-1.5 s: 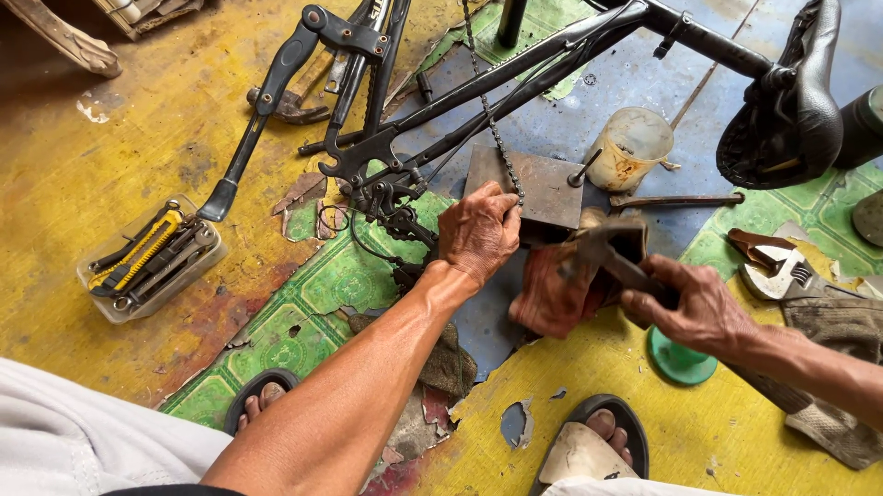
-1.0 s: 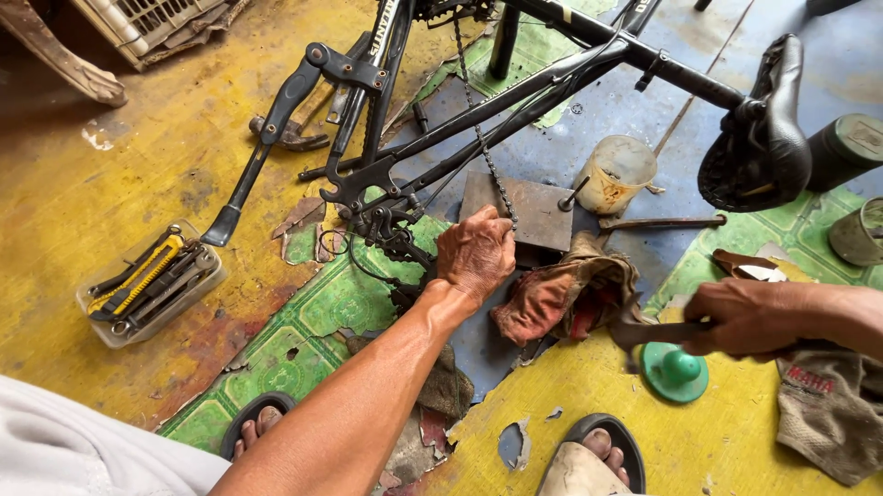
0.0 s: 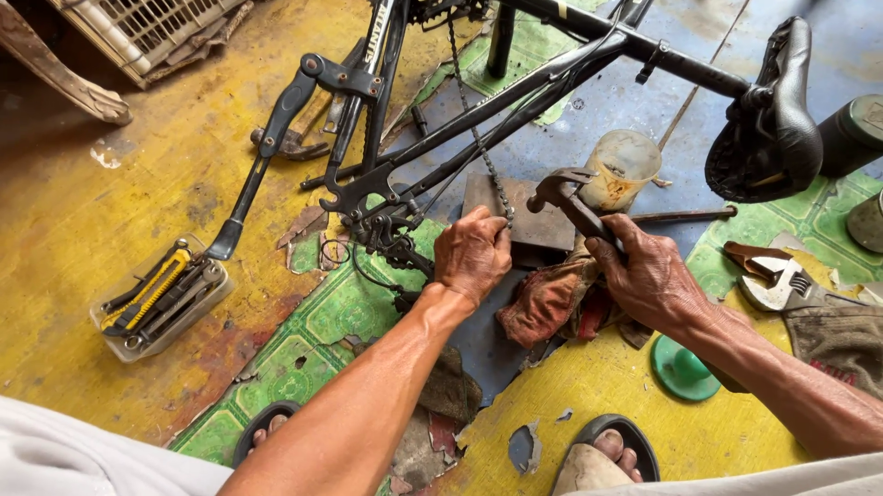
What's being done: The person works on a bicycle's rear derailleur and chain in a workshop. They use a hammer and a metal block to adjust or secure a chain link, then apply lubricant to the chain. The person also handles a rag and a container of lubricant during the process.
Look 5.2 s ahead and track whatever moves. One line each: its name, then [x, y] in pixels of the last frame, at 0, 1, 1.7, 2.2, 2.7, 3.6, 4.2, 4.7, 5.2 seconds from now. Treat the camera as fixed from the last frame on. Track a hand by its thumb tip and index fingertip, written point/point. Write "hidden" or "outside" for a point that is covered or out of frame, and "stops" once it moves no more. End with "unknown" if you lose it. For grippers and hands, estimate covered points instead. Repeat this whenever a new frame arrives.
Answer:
claw hammer with wooden handle: [621, 256] [610, 258] [605, 224] [614, 207] [620, 225] [613, 247] [605, 230] [612, 209] [609, 246]
right hand: [592, 242]/[598, 224] [586, 242]/[591, 226] [588, 211]/[589, 215] [604, 200]/[600, 205] [600, 208]/[602, 213] [586, 234]/[593, 224] [586, 225]/[591, 231] [595, 205]/[601, 210] [580, 222]/[587, 222]

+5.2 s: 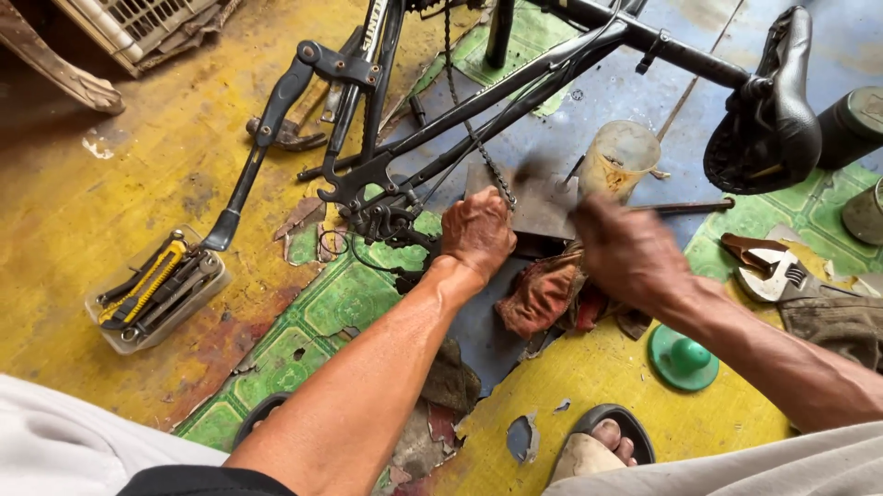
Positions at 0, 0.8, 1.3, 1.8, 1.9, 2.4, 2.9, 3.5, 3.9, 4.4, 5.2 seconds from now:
claw hammer with wooden handle: [607, 234] [626, 322] [633, 319] stops
bicycle chain: [490, 164] [486, 162] [489, 162] [490, 164] [490, 162] [491, 161] [490, 154] [482, 147] [485, 152] [484, 154] [475, 149]
thin metal punch: [574, 169] [574, 169] [574, 169] [574, 169] [574, 169] [574, 169] [574, 169] [574, 169] [574, 169] [577, 165] [537, 183]
left hand: [492, 208]/[495, 215] [493, 208]/[496, 214] [498, 211]/[499, 217] [498, 207]/[500, 218] [499, 207]/[499, 216] [461, 236]/[455, 223] [482, 222]/[465, 228] [501, 205]/[504, 178] [503, 202]/[509, 181] [502, 202]/[508, 183] [497, 199]/[498, 205]
right hand: [577, 211]/[584, 212] [571, 304]/[584, 317] [593, 287]/[605, 288] [534, 218]/[503, 197] [541, 225]/[508, 198] [542, 221]/[510, 201] [542, 219]/[512, 202] [545, 220]/[513, 202] [545, 231]/[517, 203] [563, 185]/[565, 165] [553, 182]/[554, 177]

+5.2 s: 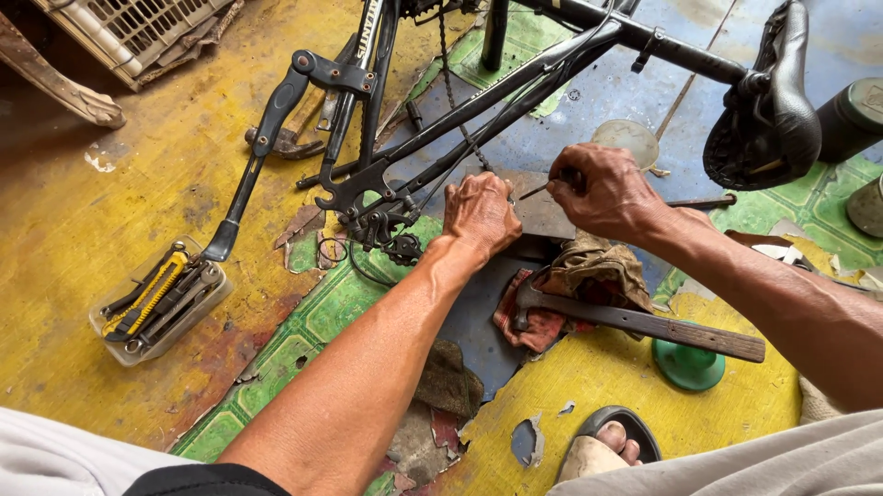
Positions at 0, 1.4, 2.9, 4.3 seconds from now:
claw hammer with wooden handle: [635, 321] [635, 321] [563, 217] [561, 220]
thin metal punch: [535, 190] [513, 186] [506, 178] [512, 186]
left hand: [499, 204]/[501, 210] [521, 191]/[521, 191] [520, 185]/[512, 185] [523, 192]/[515, 192]
right hand: [554, 187]/[556, 182] [592, 286]/[608, 275] [521, 208]/[530, 213] [526, 209]/[536, 214]

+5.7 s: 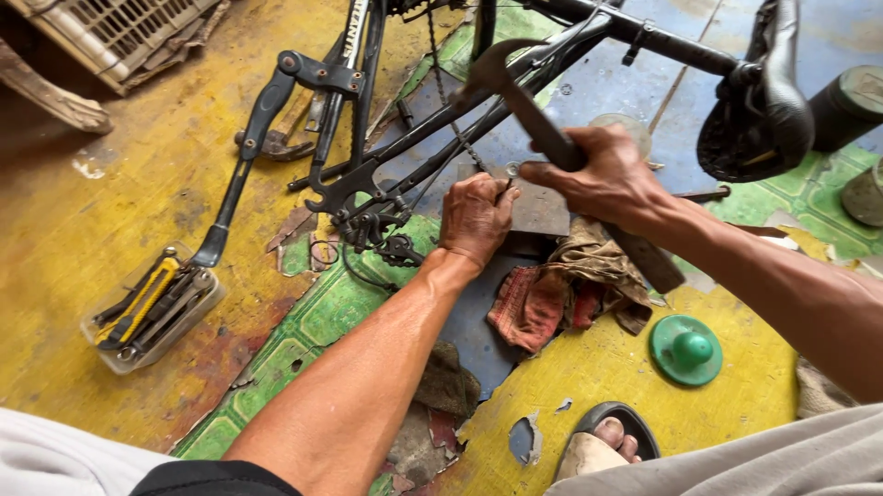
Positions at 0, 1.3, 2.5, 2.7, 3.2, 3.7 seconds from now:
claw hammer with wooden handle: [573, 163] [561, 151] [555, 154] [552, 156] [542, 154] [540, 152]
left hand: [513, 188]/[509, 191] [488, 203]/[491, 211] [494, 206]/[495, 208] [495, 208]/[496, 210] [498, 199]/[499, 196] [498, 196]/[503, 197]
right hand: [530, 175]/[540, 158] [517, 155]/[539, 166] [512, 160]/[533, 170] [509, 159]/[530, 172] [503, 163]/[523, 169] [502, 162]/[523, 169]

